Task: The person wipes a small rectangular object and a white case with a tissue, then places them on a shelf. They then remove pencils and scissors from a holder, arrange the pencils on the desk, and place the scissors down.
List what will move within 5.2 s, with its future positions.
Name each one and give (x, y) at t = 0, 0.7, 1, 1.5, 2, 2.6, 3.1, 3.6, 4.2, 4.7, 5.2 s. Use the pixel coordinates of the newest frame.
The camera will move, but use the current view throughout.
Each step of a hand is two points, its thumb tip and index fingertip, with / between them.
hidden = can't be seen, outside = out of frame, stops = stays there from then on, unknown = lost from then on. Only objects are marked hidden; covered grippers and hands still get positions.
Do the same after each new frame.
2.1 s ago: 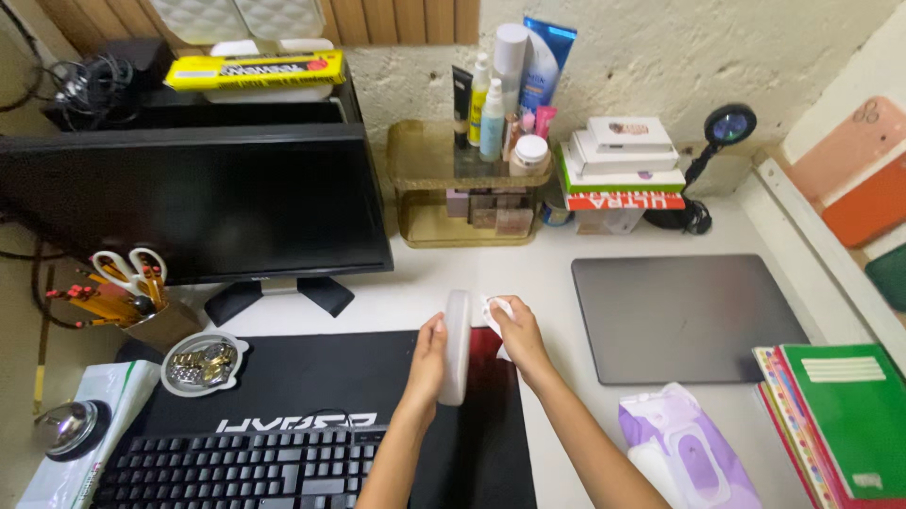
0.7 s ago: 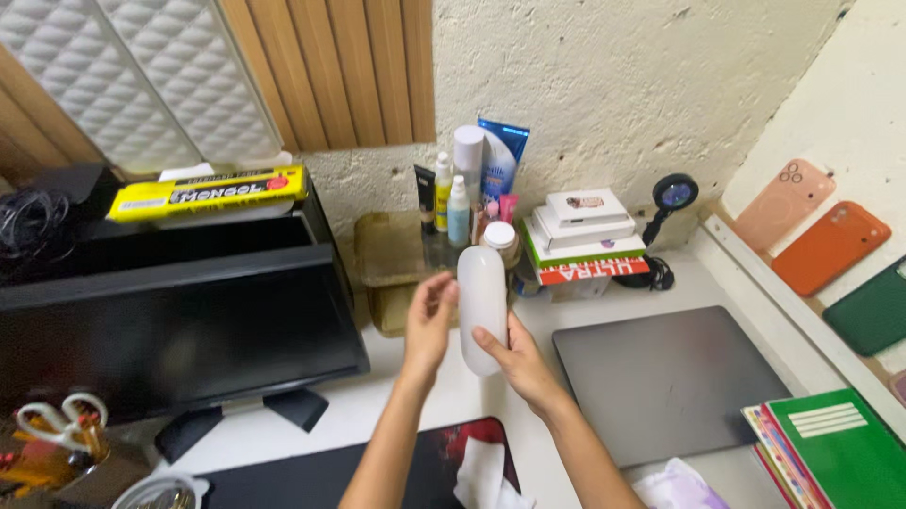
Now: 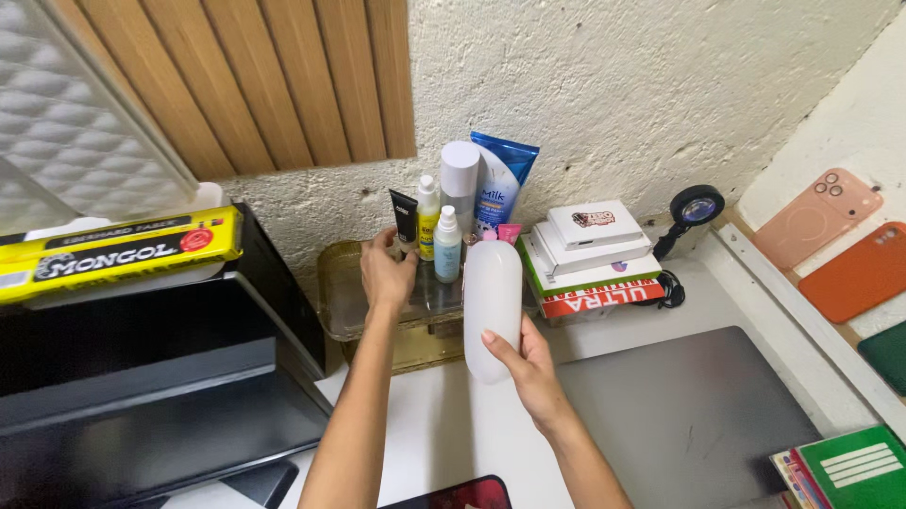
translucent white case: (491, 310) (407, 274) (350, 265) (352, 258) (345, 257) (341, 250) (341, 250) (351, 249) (363, 252) stops
black cosmetic tube: (405, 221) (322, 251) (304, 265) (316, 267) (307, 271) (350, 261) (364, 252) (379, 252) (379, 244) (397, 241) (398, 239)
yellow spray bottle: (428, 221) (428, 221) (428, 221) (428, 221) (428, 221) (428, 221) (423, 233) (418, 232) (415, 245) (420, 251) (414, 237)
left hand: (415, 253)/(392, 229) (350, 275)/(326, 264) (329, 291)/(300, 278) (328, 296)/(306, 276) (325, 290)/(299, 277) (361, 283)/(339, 272) (377, 276)/(352, 265) (376, 276)/(354, 264) (384, 271)/(361, 259) (401, 272)/(383, 255) (412, 275)/(383, 254)
right hand: (488, 334)/(487, 303) (421, 306)/(437, 258) (377, 281)/(369, 244) (378, 263)/(363, 237) (375, 260)/(352, 234) (370, 229)/(348, 209) (419, 200)/(408, 186) (401, 190)/(383, 190) (406, 205)/(388, 189) (409, 205)/(398, 196) (411, 204)/(404, 180)

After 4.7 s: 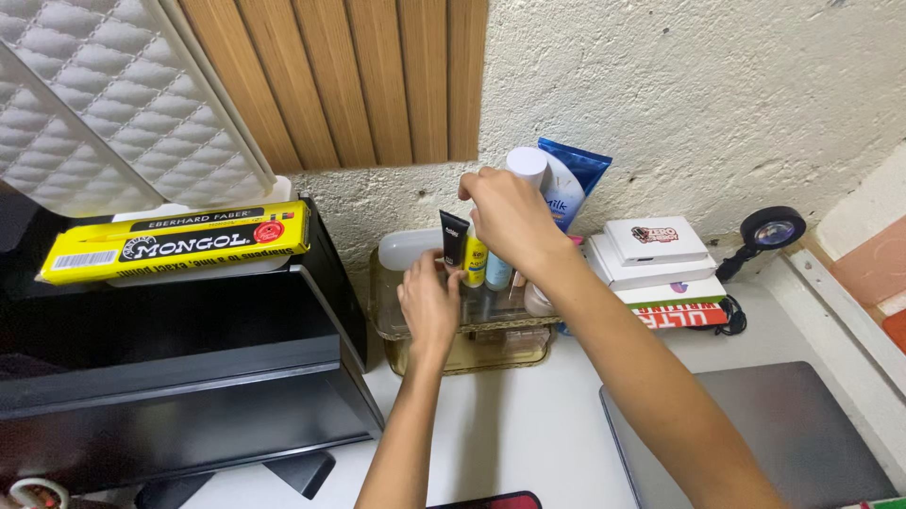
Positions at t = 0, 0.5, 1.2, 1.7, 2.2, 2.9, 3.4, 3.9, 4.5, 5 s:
left hand: (458, 273)/(441, 255) (470, 278)/(443, 254) (481, 302)/(442, 275) (512, 426)/(495, 405) outside outside outside outside outside outside
right hand: (480, 207)/(469, 197) (487, 208)/(482, 182) (576, 284)/(573, 259) (587, 451)/(583, 416) outside outside outside outside outside outside

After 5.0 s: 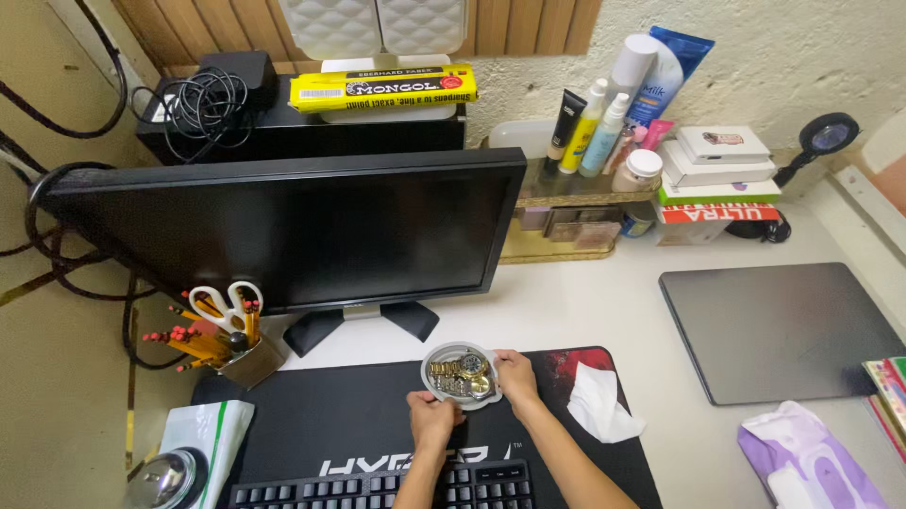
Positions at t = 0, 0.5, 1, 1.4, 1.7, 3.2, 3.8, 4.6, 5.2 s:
brown holder with pencils: (249, 359) (249, 359) (247, 345) (240, 347) (265, 356) (544, 381) (549, 378) (547, 375) (555, 372)
white-handled scissors: (228, 310) (228, 310) (228, 310) (231, 313) (260, 325) (596, 346) (686, 271) (601, 331) (618, 334)
left hand: (450, 399)/(434, 395) (314, 357)/(310, 365) (224, 342)/(209, 356) (227, 357)/(214, 341) (257, 366)/(256, 348) (549, 381)/(512, 363) (580, 384)/(516, 370) (593, 382)/(521, 364) (592, 383)/(523, 331)
right hand: (494, 357)/(489, 354) (408, 343)/(409, 323) (271, 351)/(276, 321) (244, 351)/(242, 326) (278, 348)/(272, 310) (624, 357)/(621, 369) (776, 274)/(742, 272) (641, 342)/(645, 334) (592, 403)/(588, 317)

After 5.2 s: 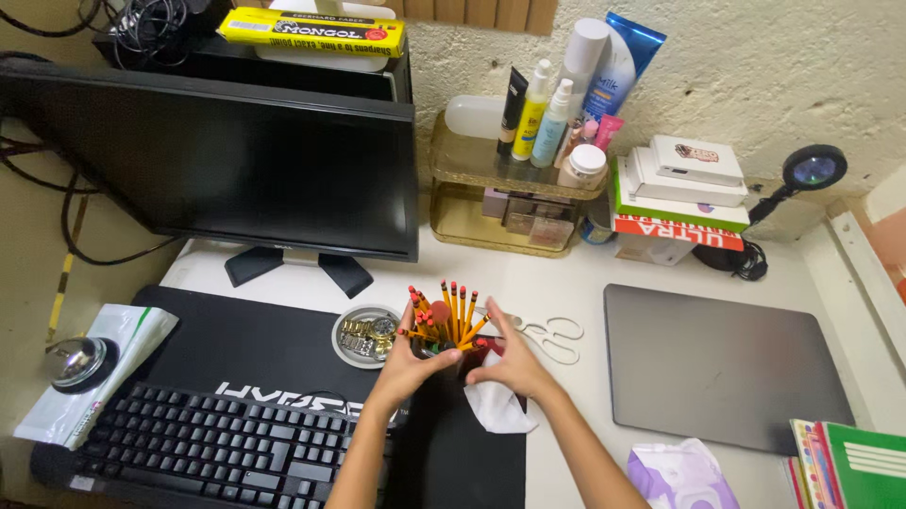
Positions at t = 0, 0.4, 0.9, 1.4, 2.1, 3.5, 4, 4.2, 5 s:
white-handled scissors: (538, 334) (538, 334) (538, 334) (538, 334) (538, 334) (538, 334) (540, 325) (532, 328) (541, 313)
pair of yellow pencils: hidden hidden hidden (475, 333) (487, 334) (559, 361) (541, 365) (533, 369) (537, 386)
left hand: (456, 357)/(416, 300) (444, 319)/(429, 285) (466, 324)/(425, 288) (437, 309)/(406, 282) (452, 301)/(406, 266) (560, 390)/(554, 362) (546, 391)/(535, 374) (542, 398)/(529, 377) (555, 380)/(529, 361)
right hand: (470, 383)/(492, 300) (430, 371)/(428, 323) (431, 336)/(448, 299) (441, 331)/(445, 303) (490, 310)/(509, 267) (559, 330)/(576, 323) (550, 331)/(553, 319) (553, 330)/(562, 311) (557, 334)/(561, 315)

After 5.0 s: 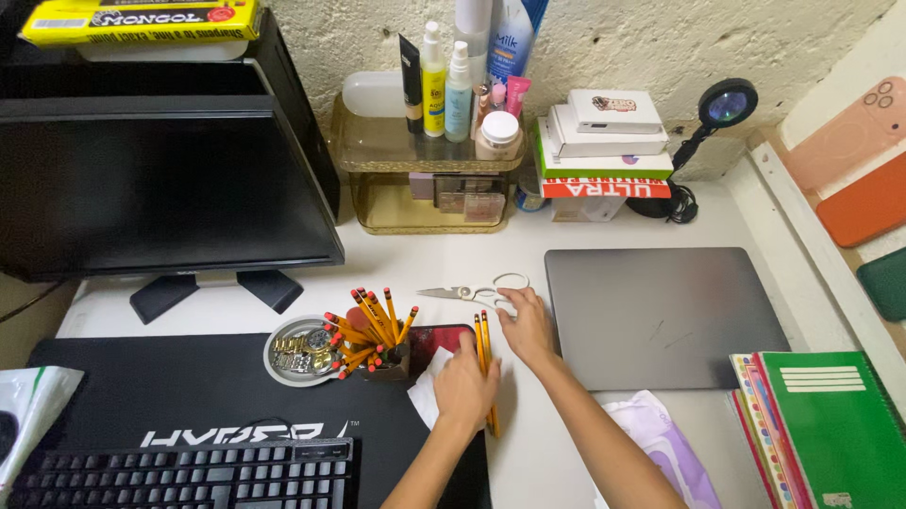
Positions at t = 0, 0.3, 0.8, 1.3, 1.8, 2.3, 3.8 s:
small bunch of yellow pencils: hidden hidden hidden (393, 318) (431, 296) (503, 330) (499, 368)
left hand: (499, 361)/(470, 347) (468, 314)/(459, 301) (377, 303)/(366, 286) (376, 309)/(362, 284) (444, 320)/(427, 281) (512, 332)/(504, 323) (483, 381)/(488, 337)
right hand: (500, 312)/(501, 292) (461, 314)/(450, 287) (398, 324)/(388, 292) (391, 307)/(393, 296) (431, 293)/(428, 277) (502, 309)/(496, 297) (499, 337)/(508, 324)

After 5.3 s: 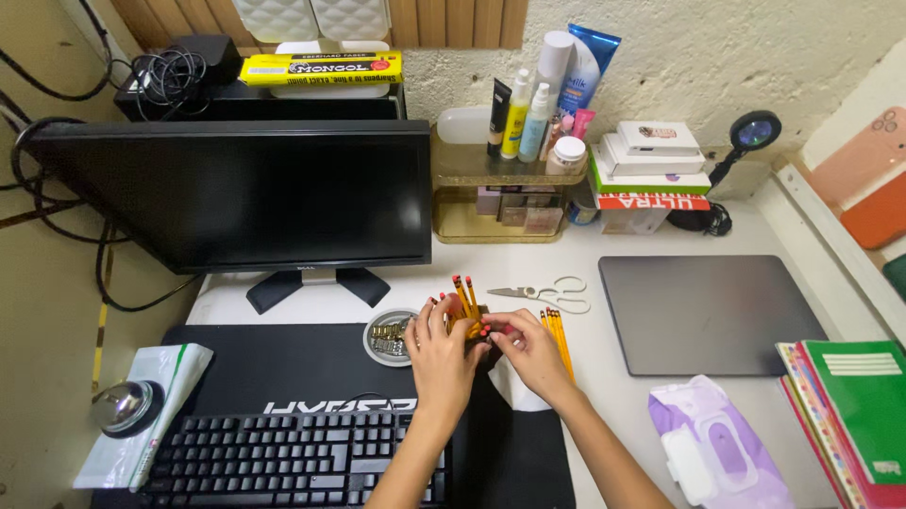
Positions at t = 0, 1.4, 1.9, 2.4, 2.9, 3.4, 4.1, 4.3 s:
single yellow pencil: hidden (609, 296) (596, 359) (586, 367) (579, 366) (583, 365) hidden hidden
left hand: (484, 348)/(468, 323) (621, 298)/(611, 286) (587, 352)/(572, 318) (587, 397)/(567, 337) (583, 400)/(564, 336) (576, 360)/(571, 305) (547, 315)/(538, 282) (522, 312)/(511, 281)
right hand: (494, 338)/(485, 319) (608, 332)/(603, 319) (597, 371)/(601, 363) (586, 373)/(588, 367) (583, 368)/(585, 356) (580, 353)/(578, 343) (548, 322)/(539, 307) (528, 317)/(524, 307)

